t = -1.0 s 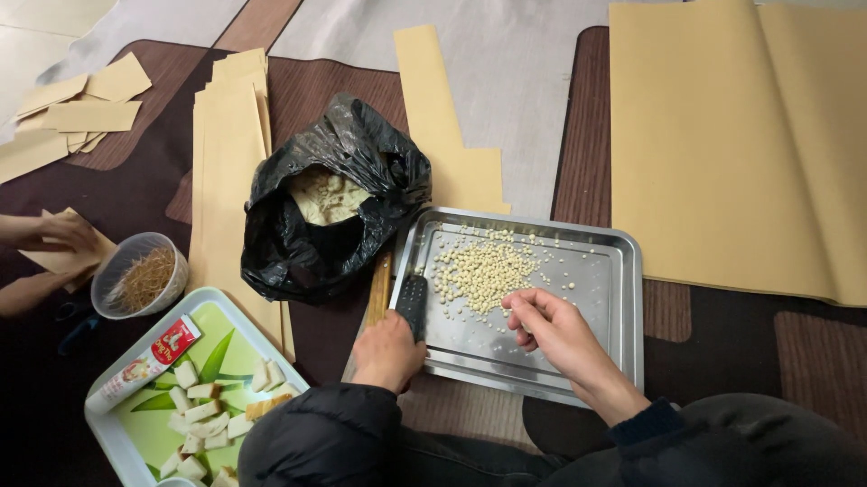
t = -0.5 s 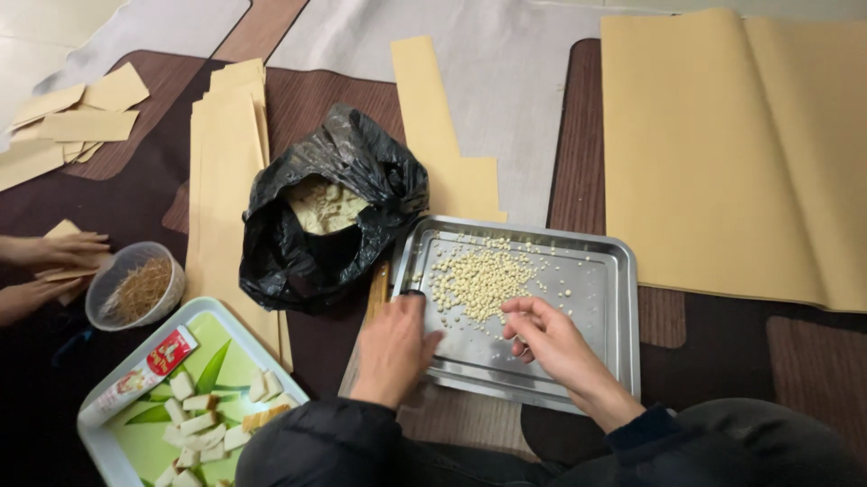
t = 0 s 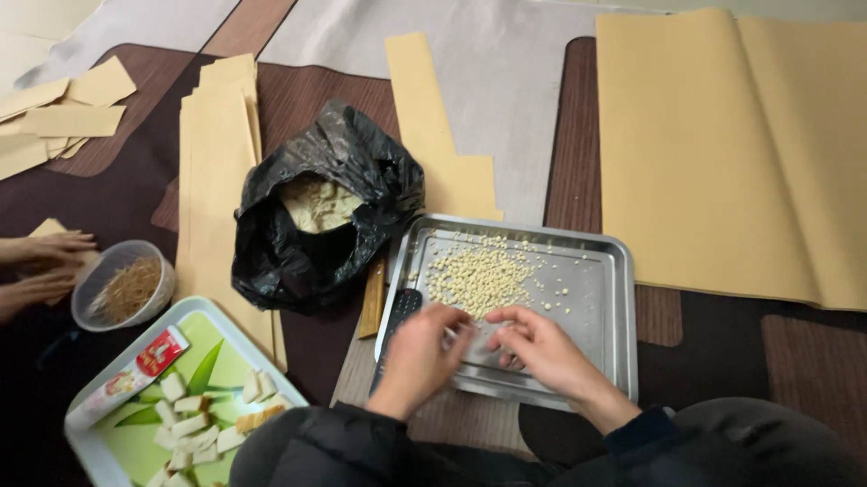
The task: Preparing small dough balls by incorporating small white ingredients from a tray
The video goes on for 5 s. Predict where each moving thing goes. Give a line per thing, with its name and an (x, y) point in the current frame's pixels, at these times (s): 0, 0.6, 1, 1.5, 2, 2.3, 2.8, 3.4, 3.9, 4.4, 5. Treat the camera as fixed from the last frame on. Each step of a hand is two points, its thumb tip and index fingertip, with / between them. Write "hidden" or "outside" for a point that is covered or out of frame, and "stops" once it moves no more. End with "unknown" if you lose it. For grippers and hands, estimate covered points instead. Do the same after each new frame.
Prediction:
black remote control: (396, 329) (405, 322) (415, 305) (418, 306) (419, 324) (430, 320) (401, 360) stops
small lump of pale dough: hidden hidden hidden hidden (552, 301) (538, 306) (502, 331) (510, 336) (517, 341) hidden hidden
left hand: (462, 333)/(460, 329) (411, 345)/(386, 328) (439, 313)/(417, 300) (425, 308)/(411, 286) (423, 353)/(400, 334) (435, 341)/(417, 311) (487, 334)/(489, 330) (452, 299)/(451, 326) (470, 310)/(467, 328) (490, 331)/(490, 330) (478, 326)/(474, 329)
right hand: (501, 335)/(485, 322) (504, 329)/(492, 319) (500, 326)/(489, 320) (507, 322)/(498, 310) (568, 274)/(540, 296) (535, 306)/(536, 294) (500, 333)/(484, 327) (574, 269)/(566, 278) (504, 313)/(492, 327) (501, 327)/(499, 341) (509, 312)/(502, 326)

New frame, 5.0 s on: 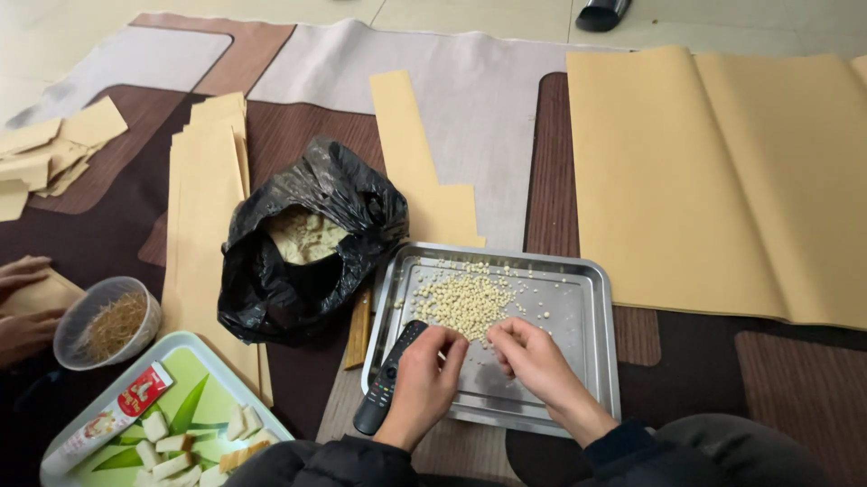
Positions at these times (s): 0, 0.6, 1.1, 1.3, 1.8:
left hand: (464, 347)/(461, 350) (464, 344)/(459, 355) (478, 361)/(479, 343) (480, 365)/(480, 363) (452, 333)/(449, 338)
right hand: (494, 333)/(488, 347) (494, 333)/(489, 348) (493, 340)/(489, 318) (491, 350)/(473, 334) (499, 347)/(474, 347)

